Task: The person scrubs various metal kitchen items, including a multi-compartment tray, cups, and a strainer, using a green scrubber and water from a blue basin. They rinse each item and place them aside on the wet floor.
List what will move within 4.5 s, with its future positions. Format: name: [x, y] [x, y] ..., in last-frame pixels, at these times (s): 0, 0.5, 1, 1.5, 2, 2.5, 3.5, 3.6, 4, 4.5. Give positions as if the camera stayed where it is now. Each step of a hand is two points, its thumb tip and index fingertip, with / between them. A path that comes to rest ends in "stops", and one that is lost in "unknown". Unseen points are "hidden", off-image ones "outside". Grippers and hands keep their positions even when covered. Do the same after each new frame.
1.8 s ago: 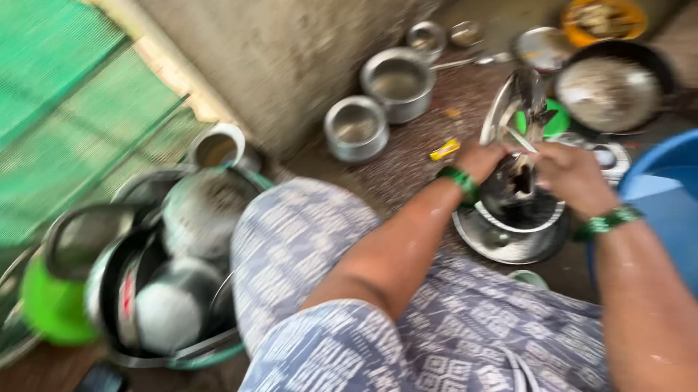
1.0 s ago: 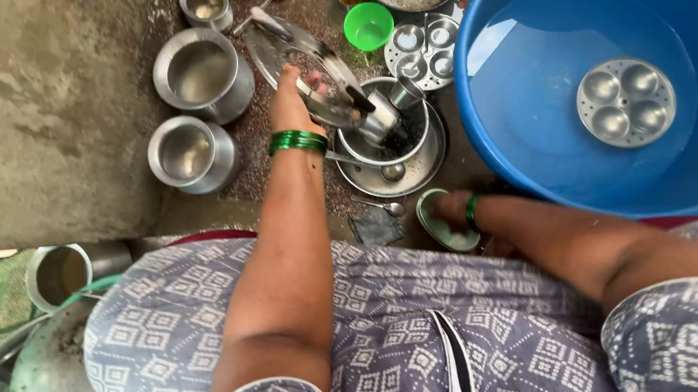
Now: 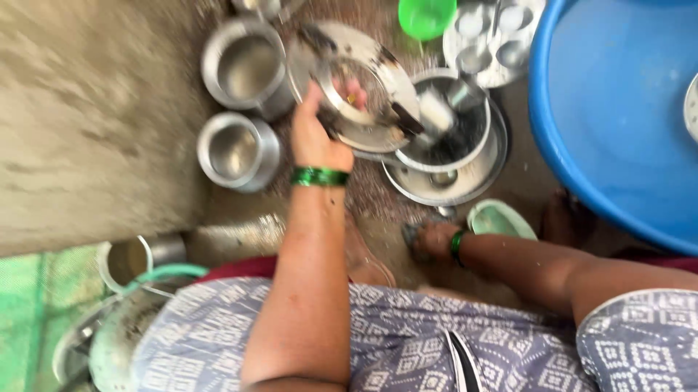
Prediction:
round steel stove burner plate with black prongs: [354, 87] [349, 63] [340, 58] [329, 47] [355, 49] [351, 54] [409, 98] [422, 116] [419, 92] [389, 95]
grey-green scrub pad: [416, 234] [382, 105] [387, 129] [455, 46] [440, 69] [421, 90] [501, 12] [493, 20] [479, 40] [506, 89]
left hand: [310, 80]/[333, 81] [312, 73]/[335, 68] [300, 75]/[335, 62] [270, 74]/[309, 51] [272, 66]/[324, 52] [282, 64]/[328, 52] [277, 91]/[379, 98] [312, 96]/[382, 92] [394, 128]/[406, 88] [392, 137]/[399, 95]
right hand: [415, 247]/[417, 242] [389, 119]/[383, 99] [396, 133]/[362, 120] [483, 51]/[444, 48] [452, 77]/[424, 83] [439, 88]/[424, 101] [476, 17]/outside [468, 31]/[459, 3] [474, 23]/[459, 9] [494, 89]/[496, 83]

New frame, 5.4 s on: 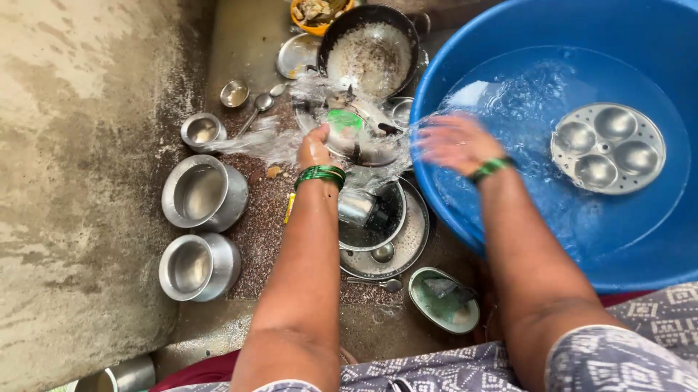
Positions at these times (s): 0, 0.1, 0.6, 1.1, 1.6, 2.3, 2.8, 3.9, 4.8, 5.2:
round steel stove burner plate with black prongs: [349, 125] [338, 121] [351, 130] [340, 112] [332, 121] [328, 134] [317, 145] [338, 155] [342, 169] [341, 175]
grey-green scrub pad: [447, 292] [447, 292] [447, 292] [447, 292] [447, 292] [447, 292] [447, 292] [329, 141] [311, 171] [314, 167]
left hand: [324, 126]/[319, 121] [307, 119]/[296, 117] [358, 82]/[354, 84] [358, 162]/[371, 145] [355, 160]/[364, 141] [287, 150]/[299, 138] [239, 161]/[272, 141] [280, 156]/[299, 148] [307, 161]/[313, 155] [311, 162]/[314, 156]
right hand: [466, 123]/[447, 129] [525, 141]/[512, 140] [500, 83]/[474, 80] [429, 117]/[408, 117] [414, 118]/[390, 117] [390, 136]/[376, 136] [380, 150]/[381, 124] [373, 126]/[364, 108] [364, 162]/[342, 153] [363, 174]/[337, 155]

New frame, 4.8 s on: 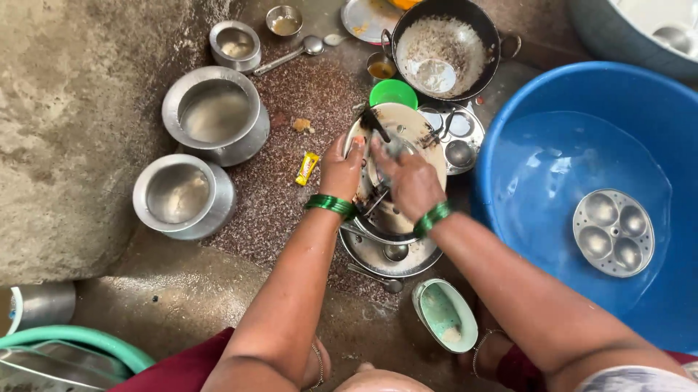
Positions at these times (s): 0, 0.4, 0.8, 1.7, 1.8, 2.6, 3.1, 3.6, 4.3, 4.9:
round steel stove burner plate with black prongs: [395, 161] [388, 167] [393, 167] [377, 120] [380, 115] [403, 150] [402, 174] [373, 124] [360, 121] [361, 83]
grey-green scrub pad: [390, 150] [396, 148] [398, 150] [472, 100] [457, 112] [384, 137] [396, 164] [420, 136] [383, 171] [406, 164]
left hand: [365, 136]/[370, 134] [368, 140]/[368, 135] [372, 142]/[367, 133] [318, 110]/[320, 107] [323, 117]/[336, 109] [360, 132]/[373, 129] [380, 136]/[390, 136] [317, 108]/[351, 118] [337, 117]/[345, 123] [329, 105]/[340, 90]
right hand: [413, 164]/[395, 146] [406, 175]/[389, 145] [400, 169]/[393, 159] [475, 101]/[476, 96] [462, 113]/[467, 101] [400, 160]/[384, 126] [384, 168]/[384, 151] [414, 148]/[414, 130] [381, 190]/[371, 166] [415, 153]/[425, 149]

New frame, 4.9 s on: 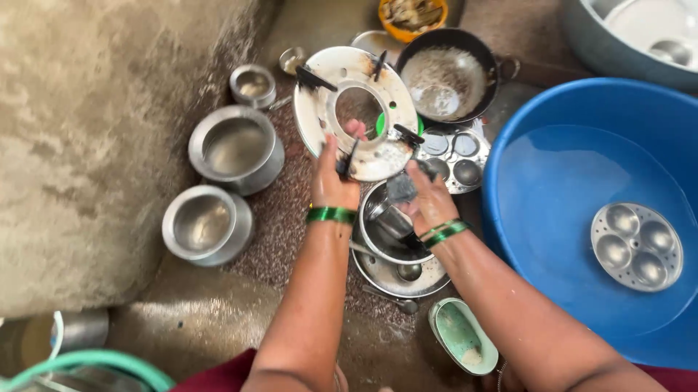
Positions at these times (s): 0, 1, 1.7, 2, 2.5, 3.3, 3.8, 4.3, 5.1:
round steel stove burner plate with black prongs: [357, 113] [392, 181] [401, 187] [401, 184] [380, 164] [393, 132] [413, 122] [446, 132] [507, 96]
grey-green scrub pad: [406, 184] [458, 138] [416, 176] [401, 176] [426, 182] [470, 337] stops
left hand: [328, 135]/[338, 121] [317, 144]/[370, 158] [385, 188]/[394, 165] [385, 189]/[393, 164] [355, 162]/[351, 144] [374, 133]/[363, 113] [413, 106]/[415, 84] [428, 117]/[442, 120] [463, 145]/[501, 96]
right hand: [414, 173]/[424, 169] [445, 145]/[445, 128] [430, 194]/[411, 168] [420, 197]/[400, 163] [447, 212]/[434, 197] [543, 214]/[519, 205] [554, 209]/[532, 206] [563, 225]/[543, 212] [515, 131]/[523, 124]

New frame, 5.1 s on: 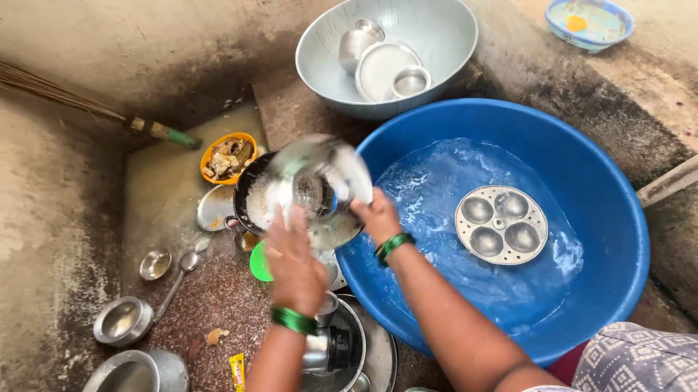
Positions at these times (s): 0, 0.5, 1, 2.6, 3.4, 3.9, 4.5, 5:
round steel stove burner plate with black prongs: [318, 192] [354, 103] hidden hidden hidden hidden hidden outside
grey-green scrub pad: outside outside outside outside outside [234, 377] [242, 346] outside
round steel idli tray with four cups: [501, 224] [501, 224] [501, 224] [294, 291] [244, 331] [232, 321] [238, 326] [247, 313]
left hand: [309, 259]/[300, 211] [382, 347]/[405, 300] [384, 341]/[404, 302] [265, 294]/[262, 279] [180, 368]/[208, 332] [169, 371]/[196, 336] [167, 377]/[200, 337] [179, 368]/[210, 332]
right hand: [354, 201]/[356, 190] [401, 87]/[397, 85] [427, 225]/[434, 207] [328, 283]/[328, 276] [393, 362]/[392, 366] outside/[265, 355] [282, 339]/[267, 318] outside/[225, 376]

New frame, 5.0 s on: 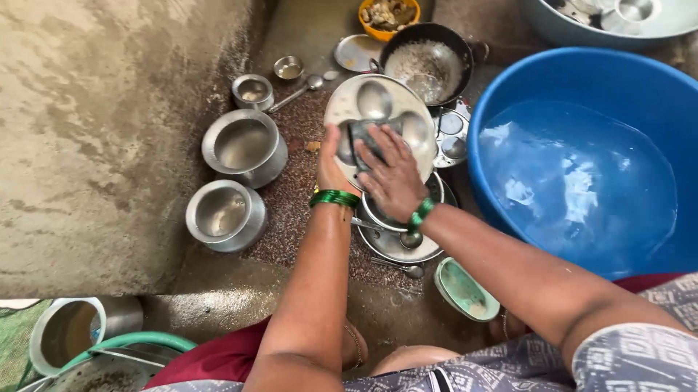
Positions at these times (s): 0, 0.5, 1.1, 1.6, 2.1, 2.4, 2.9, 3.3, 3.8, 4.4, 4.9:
grey-green scrub pad: [362, 142] [412, 123] [412, 110] [392, 179] [404, 144] [403, 114] [378, 172] [353, 152] [379, 177] [370, 119] [396, 126]
round steel idli tray with four cups: [380, 128] [402, 151] [404, 165] [369, 140] [374, 134] [398, 160] [346, 125] [382, 128] [352, 123] [390, 140] [370, 112]
left hand: [327, 127]/[351, 122] [352, 132]/[375, 129] [359, 138]/[384, 134] [324, 129]/[352, 127] [316, 125]/[343, 116] [354, 133]/[378, 128] [295, 122]/[322, 112] [328, 119]/[357, 121] [297, 121]/[323, 107] [330, 126]/[356, 117] [314, 122]/[331, 125]
right hand: [369, 180]/[363, 149] [395, 143]/[393, 121] [390, 143]/[392, 110] [378, 187]/[385, 152] [396, 172]/[388, 138] [391, 145]/[391, 111] [380, 192]/[365, 168] [354, 184]/[346, 146] [377, 191]/[366, 169] [366, 148]/[360, 115] [404, 147]/[399, 136]

